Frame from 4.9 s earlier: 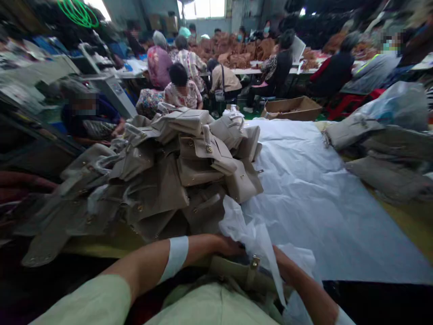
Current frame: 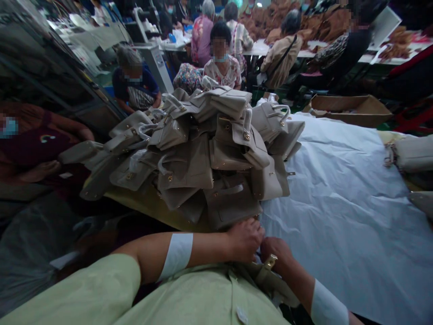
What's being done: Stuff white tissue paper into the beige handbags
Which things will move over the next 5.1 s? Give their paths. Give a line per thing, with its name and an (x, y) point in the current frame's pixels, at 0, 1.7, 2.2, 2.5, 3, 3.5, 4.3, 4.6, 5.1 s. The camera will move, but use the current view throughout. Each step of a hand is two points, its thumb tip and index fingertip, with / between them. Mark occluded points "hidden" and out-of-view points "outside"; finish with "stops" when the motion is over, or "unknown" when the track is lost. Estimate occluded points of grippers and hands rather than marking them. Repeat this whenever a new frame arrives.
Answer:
white tissue paper: (258, 254) (250, 247) (252, 248) hidden hidden hidden hidden hidden hidden
beige handbag with gold clasp: (267, 278) (262, 280) (259, 276) (257, 274) (261, 273) (261, 269) (258, 268) (260, 269) (254, 264)
left hand: (256, 260)/(260, 234) (255, 273)/(245, 262) (255, 266)/(243, 256) (247, 259)/(238, 257) (253, 262)/(248, 258) unknown
right hand: (264, 251)/(263, 252) (259, 249)/(260, 255) (258, 252)/(257, 254) (257, 254)/(257, 254) (264, 265)/(257, 257) (272, 271)/(265, 263) (263, 276)/(251, 256) (266, 265)/(260, 251) (273, 273)/(266, 253)

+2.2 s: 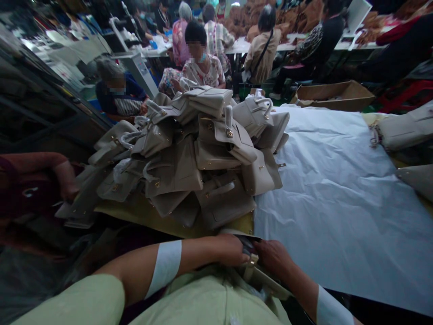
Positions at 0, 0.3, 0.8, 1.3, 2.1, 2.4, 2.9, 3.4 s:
beige handbag with gold clasp: (257, 272) (255, 270) (258, 269) (258, 265) (255, 264) (256, 264) (250, 260) (247, 259)
left hand: (251, 262)/(239, 254) (242, 256)/(234, 255) (248, 259)/(244, 255) unknown
right hand: (255, 248)/(254, 250) (254, 250)/(254, 250) (261, 260)/(254, 252) (268, 265)/(262, 258) (261, 271)/(247, 252) (263, 260)/(256, 246) (271, 267)/(263, 248) (271, 298)/(263, 253)

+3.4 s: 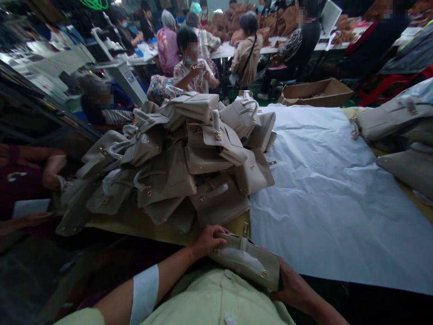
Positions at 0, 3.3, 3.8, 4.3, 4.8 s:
beige handbag with gold clasp: (256, 172) (256, 172) (262, 195) (271, 226) (277, 230)
left hand: (228, 244)/(225, 240) (249, 226)/(249, 222) unknown

